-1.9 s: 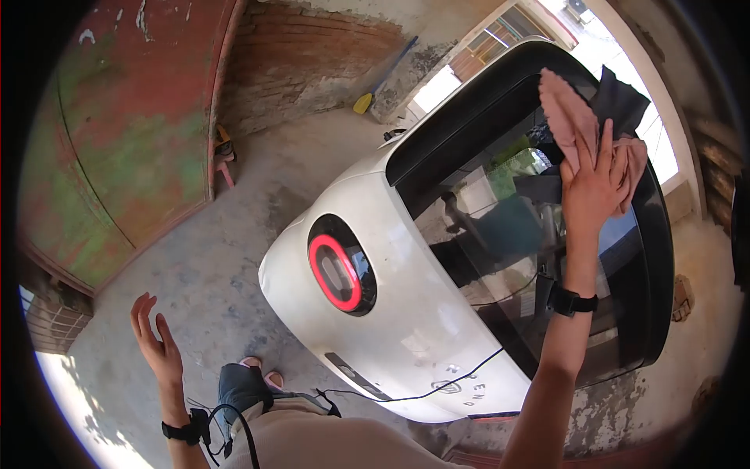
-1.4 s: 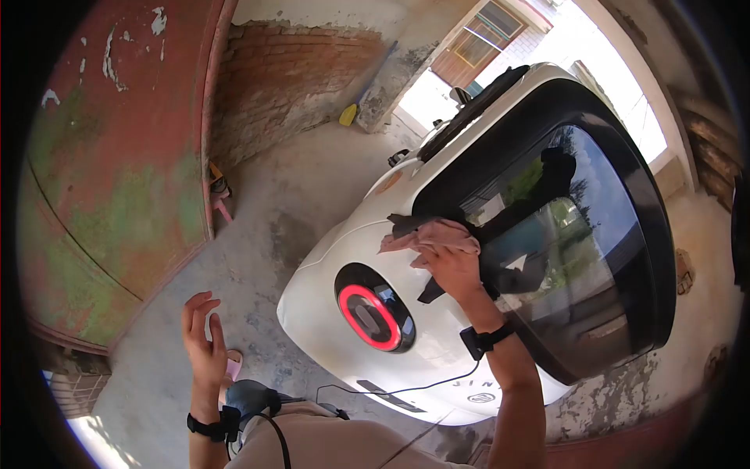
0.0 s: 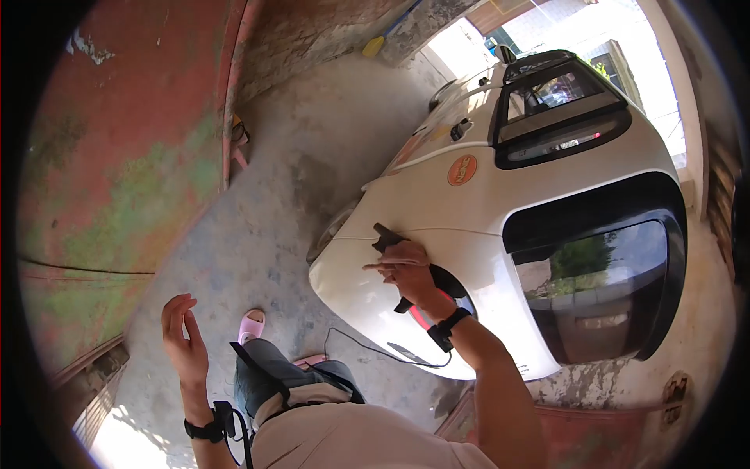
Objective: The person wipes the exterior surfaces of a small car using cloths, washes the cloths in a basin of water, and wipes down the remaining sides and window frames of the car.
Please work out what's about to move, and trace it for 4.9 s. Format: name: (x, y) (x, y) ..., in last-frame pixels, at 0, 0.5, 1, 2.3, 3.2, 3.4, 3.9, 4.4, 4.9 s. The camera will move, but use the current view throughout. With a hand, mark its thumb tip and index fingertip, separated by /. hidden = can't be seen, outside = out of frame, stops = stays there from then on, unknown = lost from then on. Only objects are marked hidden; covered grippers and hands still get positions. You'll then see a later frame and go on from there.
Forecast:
pink cloth: (401, 256) (439, 245) (488, 348) (543, 272) (497, 325) (503, 345) (472, 260) (482, 296) (499, 330)
dark grey cloth: (390, 244) (418, 226) (507, 358) (463, 349) (427, 424) (421, 438) (415, 428) (418, 418) (419, 436)
left hand: (184, 309)/(191, 299) (297, 256)/(312, 250) (416, 310)/(422, 303) (543, 259)/(555, 259) (496, 345)/(506, 331) (498, 353)/(505, 345) (475, 272)/(492, 253) (479, 303)/(505, 280) (493, 348)/(516, 339)
right hand: (392, 257)/(392, 248) (422, 252)/(425, 233) (520, 351)/(519, 337) (467, 373)/(454, 365) (440, 429)/(432, 421) (425, 450)/(418, 442) (423, 437)/(416, 429) (431, 425)/(422, 419) (424, 446)/(419, 439)

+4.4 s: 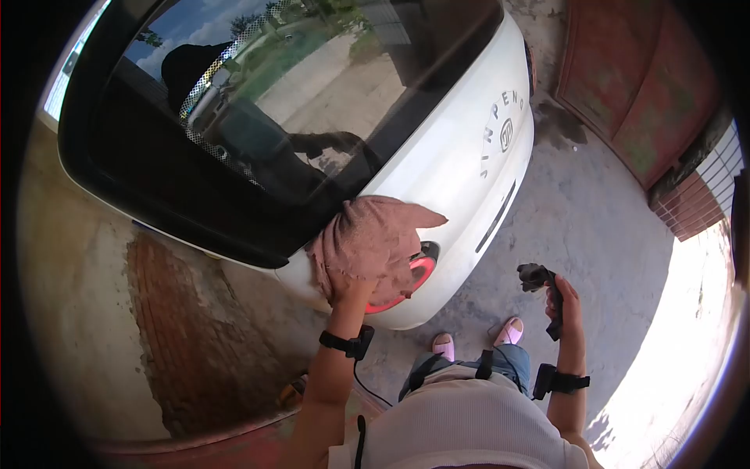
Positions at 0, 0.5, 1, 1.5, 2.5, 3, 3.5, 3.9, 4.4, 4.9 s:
pink cloth: (369, 243) (427, 184) (403, 217) (492, 89) (499, 75) (495, 53) (489, 41) outside (485, 54) (601, 63)
dark grey cloth: (544, 288) (573, 283) (632, 283) (641, 164) (614, 104) (611, 83) (585, 71) (600, 84) (570, 37) (566, 43)
left hand: (381, 239)/(344, 211) (459, 181)/(446, 143) (404, 212)/(374, 196) (515, 99)/(496, 77) (515, 65)/(510, 65) (512, 54)/(500, 49) (505, 44)/(496, 43) outside (481, 39)/(465, 36) (572, 45)/(555, 36)
right hand: (559, 272)/(548, 280) (589, 276)/(577, 281) (642, 266)/(634, 274) (651, 154)/(646, 161) (615, 93)/(613, 100) (610, 72)/(609, 79) (584, 61)/(583, 68) (598, 73)/(596, 80) (575, 41)/(570, 37) (579, 58)/(571, 52)

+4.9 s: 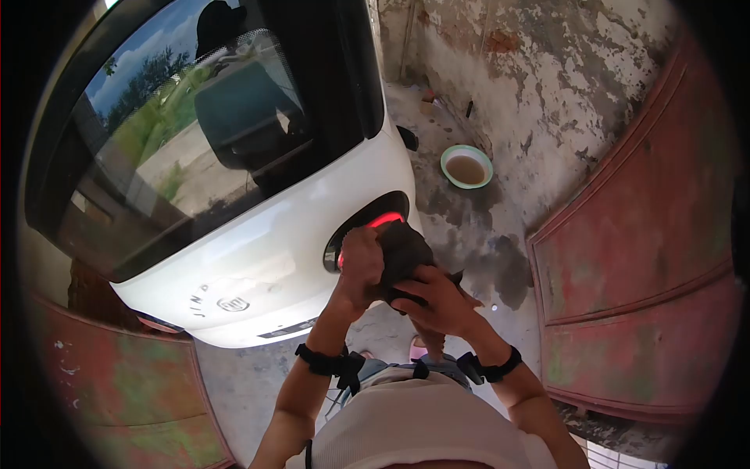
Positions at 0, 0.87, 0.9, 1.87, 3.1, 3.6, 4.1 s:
pink cloth: (436, 328) (440, 262) (434, 260) (413, 197) (413, 237) (417, 204) (408, 208)
dark grey cloth: (402, 260) (450, 227) (439, 216) (435, 186) (430, 223) (433, 176) (385, 220)
left hand: (406, 271)/(391, 239) (304, 224)/(324, 207) (288, 214)/(307, 197) (246, 220)/(253, 204) (282, 193)/(276, 164) (288, 192)/(280, 161) (251, 264)/(246, 242)
right hand: (403, 295)/(399, 277) (424, 230)/(418, 216) (413, 221)/(406, 205) (413, 178)/(417, 164) (415, 216)/(405, 209) (405, 198)/(424, 183) (379, 219)/(388, 197)

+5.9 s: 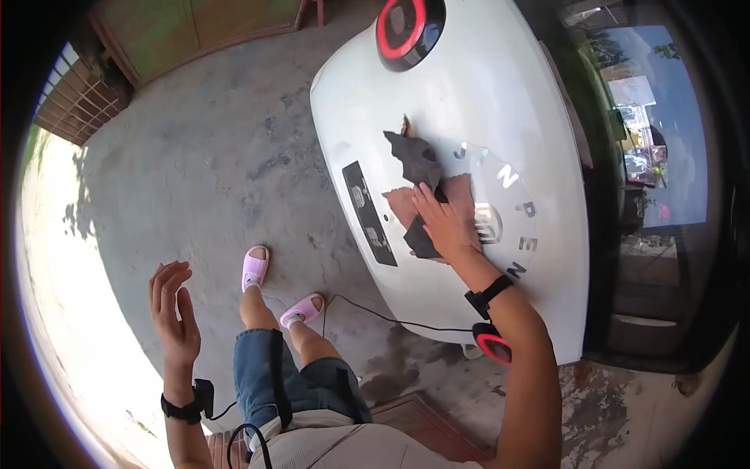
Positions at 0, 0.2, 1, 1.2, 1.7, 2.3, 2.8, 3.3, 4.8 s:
pink cloth: (424, 209) (432, 277) (434, 217) (453, 51) (412, 151) (365, 53) (402, 15) (368, 167) (336, 122)
dark grey cloth: (418, 176) (444, 288) (447, 233) (498, 39) (424, 170) (383, 15) outside (379, 166) (348, 125)
left hand: (178, 286)/(188, 271) (161, 307)/(166, 294) (159, 294)/(165, 285) (161, 264)/(167, 254) (139, 256)/(143, 247) (168, 212)/(172, 198) (163, 232)/(166, 217) (160, 286)/(160, 272) (153, 216)/(157, 203)
right hand: (426, 226)/(419, 197) (435, 269)/(423, 261) (446, 207)/(441, 189) (483, 61)/(483, 28) (423, 151)/(424, 134) (383, 50)/(377, 38) outside (386, 167)/(371, 153) (347, 116)/(350, 110)

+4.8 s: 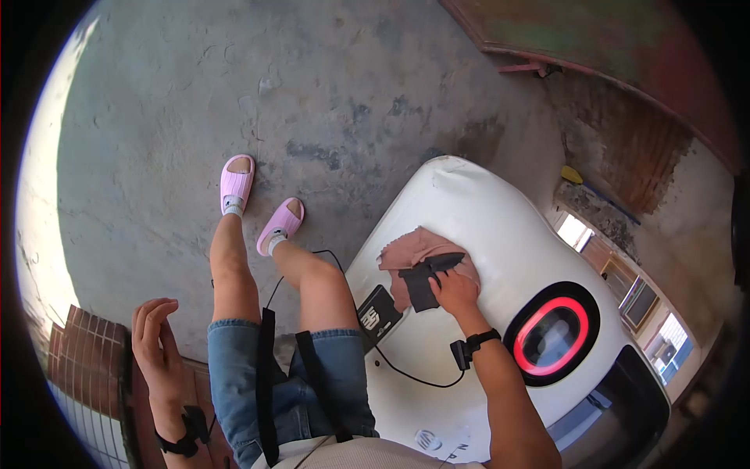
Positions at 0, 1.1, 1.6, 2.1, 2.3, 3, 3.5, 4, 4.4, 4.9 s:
pink cloth: (420, 258) (382, 235) (408, 218) (460, 155) (388, 184) (376, 267) (332, 334) (388, 236) (310, 349) (358, 269)
dark grey cloth: (425, 279) (389, 240) (424, 234) (471, 169) (410, 171) (374, 278) (336, 352) (392, 225) (319, 343) (382, 278)
left hand: (161, 321)/(172, 307) (207, 282)/(219, 260) (204, 280)/(219, 260) (226, 279)/(237, 261) (208, 291)/(219, 272) (152, 342)/(162, 324) (175, 378)/(182, 366) (185, 388)/(189, 377) (181, 391)/(184, 381) (188, 404)/(191, 394)
right hand: (434, 276)/(440, 263) (392, 237)/(389, 224) (428, 234)/(429, 217) (453, 176)/(466, 159) (399, 208)/(400, 189) (373, 304)/(376, 279) (340, 352)/(342, 336) (367, 250)/(374, 232) (324, 348)/(320, 337) (361, 307)/(367, 288)

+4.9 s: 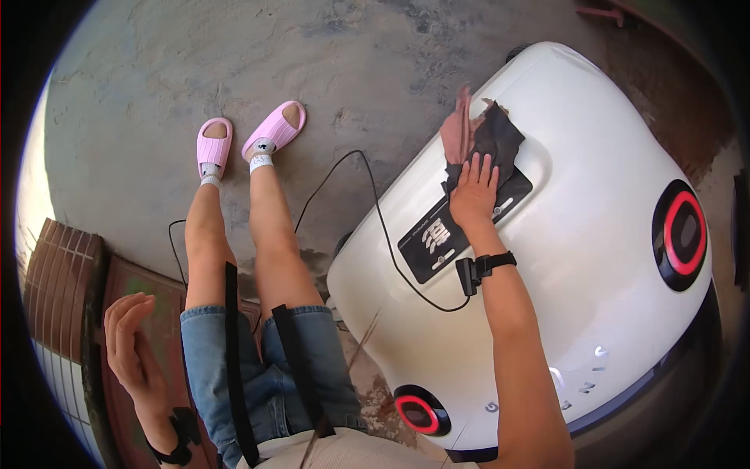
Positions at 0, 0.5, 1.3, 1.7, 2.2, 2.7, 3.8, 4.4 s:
pink cloth: (459, 131) (488, 193) (584, 166) (379, 325) (462, 228) (353, 330) (330, 222) (417, 327)
dark grey cloth: (492, 147) (542, 166) (604, 212) (417, 319) (478, 263) (371, 316) (343, 243) (405, 341)
left hand: (136, 333)/(143, 306) (120, 358)/(120, 329) (106, 366)/(106, 342) (97, 368)/(99, 348) (119, 358)/(131, 342) (193, 392)/(201, 384) (196, 374)/(196, 364) (198, 409)/(205, 404)
right hand: (455, 187)/(466, 161) (532, 210)/(521, 192) (563, 231)/(580, 206) (415, 345)/(407, 329) (426, 286)/(428, 267) (373, 330)/(367, 323) (337, 263)/(338, 252) (383, 348)/(384, 336)

